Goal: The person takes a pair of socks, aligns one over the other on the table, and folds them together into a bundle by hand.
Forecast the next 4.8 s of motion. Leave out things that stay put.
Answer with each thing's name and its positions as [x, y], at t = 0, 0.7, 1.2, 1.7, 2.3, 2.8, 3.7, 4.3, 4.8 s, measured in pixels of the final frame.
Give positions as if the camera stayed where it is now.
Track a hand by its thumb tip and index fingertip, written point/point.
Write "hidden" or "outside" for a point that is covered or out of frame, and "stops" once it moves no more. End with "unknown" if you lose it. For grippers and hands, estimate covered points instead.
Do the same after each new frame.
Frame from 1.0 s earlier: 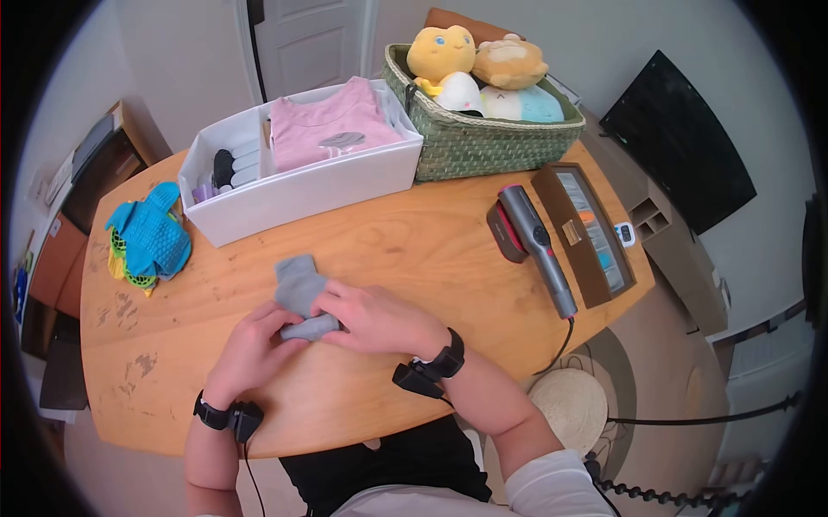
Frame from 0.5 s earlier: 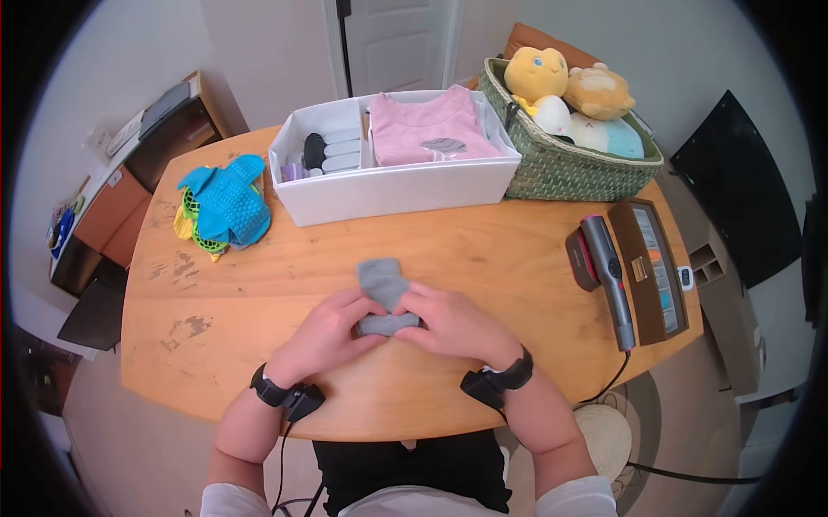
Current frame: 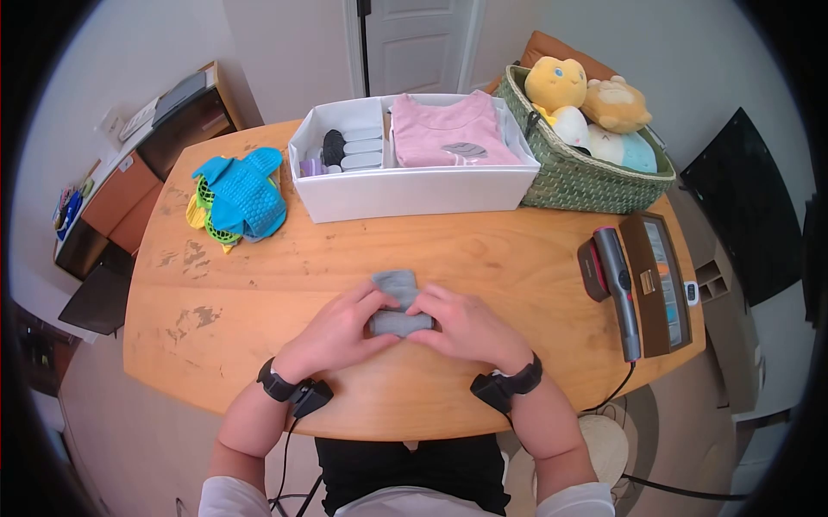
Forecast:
pair of gray socks: [400, 310] [400, 311] [401, 313] [401, 314] [401, 323] [400, 323] [402, 296] [381, 302] [385, 299]
left hand: [393, 336]/[393, 313] [393, 336]/[392, 307] [392, 333]/[391, 308] [389, 325]/[387, 306] [383, 303]/[386, 297] [382, 298]/[385, 295] [389, 315]/[384, 261] [373, 302]/[368, 280] [371, 305]/[370, 279]
right hand: [415, 337]/[414, 315] [417, 334]/[416, 309] [417, 332]/[414, 307] [415, 332]/[417, 307] [415, 338]/[415, 314] [413, 339]/[417, 313] [416, 304]/[426, 279] [405, 317]/[408, 304] [414, 307]/[409, 301]

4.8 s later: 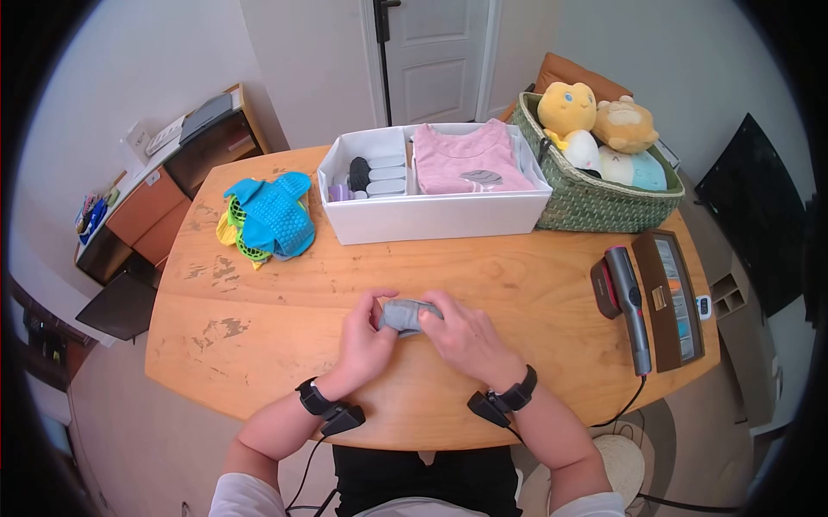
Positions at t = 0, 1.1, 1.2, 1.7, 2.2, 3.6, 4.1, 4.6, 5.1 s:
pair of gray socks: [408, 315] [419, 318] [430, 307] [408, 324] [412, 329] [416, 317] [416, 321] [410, 319] [421, 296]
left hand: [394, 321]/[393, 297] [396, 332]/[408, 294] [405, 331]/[410, 289] [419, 342]/[417, 311] [418, 335]/[413, 321] [421, 330]/[410, 313] [418, 334]/[407, 315] [420, 328]/[406, 312] [412, 321]/[409, 288]
right hand: [434, 323]/[429, 317] [442, 328]/[440, 323] [447, 322]/[445, 314] [427, 335]/[426, 325] [421, 345]/[425, 318] [439, 321]/[434, 302] [439, 329]/[429, 309] [437, 326]/[424, 311] [440, 312]/[442, 295]

